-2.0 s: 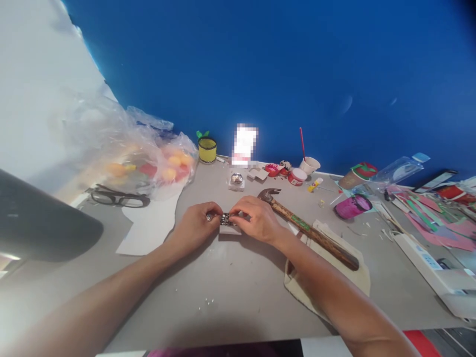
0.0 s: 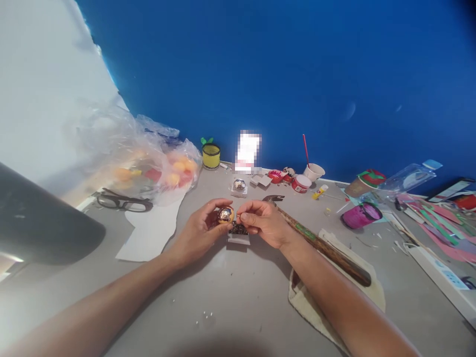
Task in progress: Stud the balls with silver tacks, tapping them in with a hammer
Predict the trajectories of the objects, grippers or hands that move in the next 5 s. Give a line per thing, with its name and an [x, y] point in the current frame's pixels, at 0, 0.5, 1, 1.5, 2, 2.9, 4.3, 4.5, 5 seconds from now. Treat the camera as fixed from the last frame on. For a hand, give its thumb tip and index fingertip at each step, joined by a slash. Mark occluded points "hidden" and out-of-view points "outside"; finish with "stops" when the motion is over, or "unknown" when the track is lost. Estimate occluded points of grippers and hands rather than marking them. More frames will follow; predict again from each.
claw hammer with wooden handle: [311, 237] [311, 237] [311, 237] [311, 237] [306, 232] [285, 213] [305, 225] [303, 226] [312, 235]
yellow ball studded with silver tacks: [226, 215] [229, 220] [229, 221] [228, 222] [227, 213] [223, 212] [219, 208] [220, 210] [223, 216]
left hand: [231, 223]/[232, 207] [232, 228]/[238, 214] [233, 228]/[237, 214] [232, 226]/[235, 217] [233, 222]/[232, 203] [232, 216]/[231, 207] [227, 214]/[224, 203] [227, 213]/[226, 205] [232, 216]/[229, 212]
right hand: [240, 216]/[240, 215] [236, 222]/[237, 221] [236, 222]/[238, 222] [231, 222]/[236, 223] [262, 204]/[267, 210] [261, 207]/[265, 211] [273, 210]/[277, 210] [272, 210]/[277, 211] [239, 228]/[241, 228]

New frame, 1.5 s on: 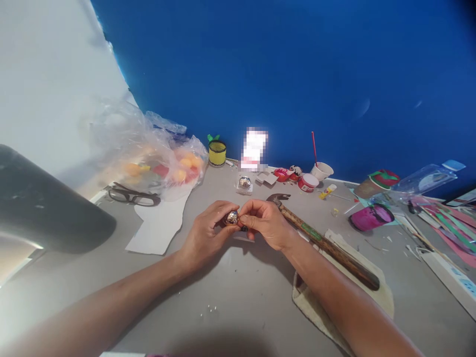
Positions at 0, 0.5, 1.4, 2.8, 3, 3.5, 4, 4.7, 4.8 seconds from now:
claw hammer with wooden handle: [317, 237] [312, 232] [291, 211] [311, 225] [309, 225] [317, 234] stops
yellow ball studded with silver tacks: [233, 218] [232, 210] [228, 208] [224, 205] [225, 207] [228, 212] stops
left hand: [237, 222]/[240, 214] [238, 219]/[237, 200] [237, 213]/[236, 204] [232, 211]/[229, 199] [232, 210]/[231, 202] [237, 213]/[234, 209] stops
right hand: [237, 219]/[241, 220] [267, 202]/[272, 208] [266, 205]/[270, 209] [278, 208]/[282, 209] [277, 208]/[282, 209] [243, 225]/[245, 225] stops

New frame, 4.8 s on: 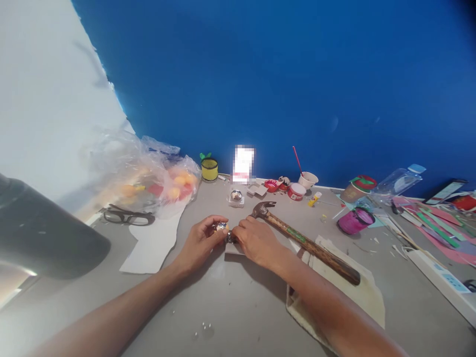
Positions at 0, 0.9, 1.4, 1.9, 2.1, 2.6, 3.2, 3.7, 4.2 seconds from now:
yellow ball studded with silver tacks: [221, 227] [216, 236] [217, 237] [214, 237] [214, 238] [212, 233] [217, 227] [222, 226] [225, 230]
left hand: [230, 228]/[228, 224] [230, 234]/[229, 236] [229, 235]/[230, 240] [227, 233]/[229, 235] [226, 233]/[229, 235] [225, 228]/[226, 235] [226, 232]/[226, 220] [229, 233]/[227, 216] [232, 237]/[232, 224]
right hand: [239, 237]/[236, 240] [231, 229]/[227, 231] [230, 231]/[227, 232] [229, 231]/[229, 230] [229, 231]/[229, 230] [226, 231]/[227, 232] [234, 223]/[235, 223] [235, 224]/[237, 224] [231, 232]/[232, 233]

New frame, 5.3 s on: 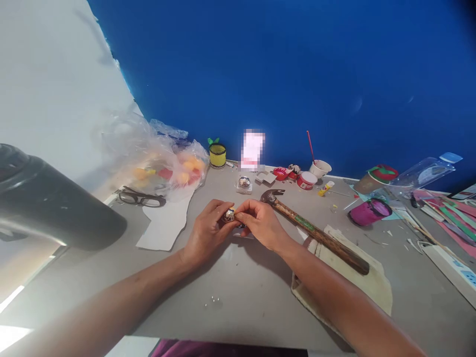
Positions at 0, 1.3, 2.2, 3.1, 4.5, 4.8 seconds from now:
claw hammer with wooden handle: [312, 229] [286, 201] [291, 205] [311, 235] stops
yellow ball studded with silver tacks: [231, 215] [227, 207] [227, 206] [227, 207] [231, 211] [233, 214]
right hand: [234, 215]/[235, 217] [264, 201]/[263, 194] [265, 202]/[263, 195] [243, 225]/[244, 225] [240, 212]/[239, 212] [238, 215]/[240, 214]

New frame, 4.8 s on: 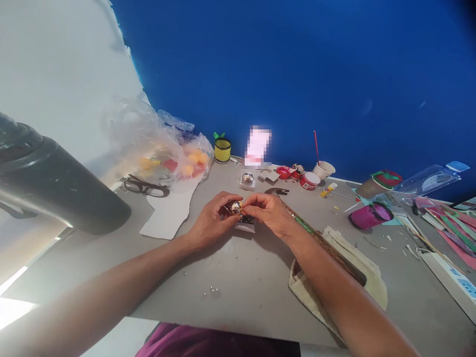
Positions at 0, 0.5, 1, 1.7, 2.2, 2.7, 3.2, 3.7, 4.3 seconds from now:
claw hammer with wooden handle: [311, 232] [311, 232] [311, 232] [304, 224] [285, 208] [290, 198] [302, 208] [309, 228] [315, 236]
left hand: [241, 215]/[244, 204] [241, 216]/[244, 205] [238, 213]/[242, 204] [238, 208]/[235, 192] [239, 209]/[238, 199] [240, 207]/[237, 196] [239, 207]/[238, 193] [240, 206]/[239, 194] [241, 210]/[240, 198]
right hand: [242, 209]/[243, 208] [243, 210]/[242, 210] [239, 210]/[241, 212] [276, 210]/[284, 207] [265, 202]/[264, 203] [268, 196]/[267, 196] [280, 199]/[281, 193] [269, 203]/[273, 203] [253, 220]/[250, 223]

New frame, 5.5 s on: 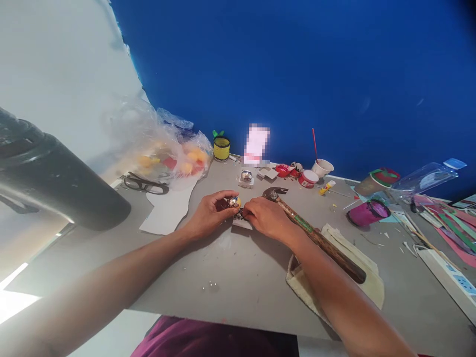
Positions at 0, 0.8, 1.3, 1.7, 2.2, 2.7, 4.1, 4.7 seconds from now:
claw hammer with wooden handle: [310, 231] [310, 231] [310, 231] [310, 231] [310, 231] [310, 231] [304, 225] [288, 197]
right hand: [249, 214]/[245, 219] [249, 206]/[243, 208] [237, 204]/[236, 205] [237, 209]/[238, 211] [239, 205]/[241, 206] [238, 206]/[240, 207] [277, 210]/[284, 206] [265, 197]/[274, 201]

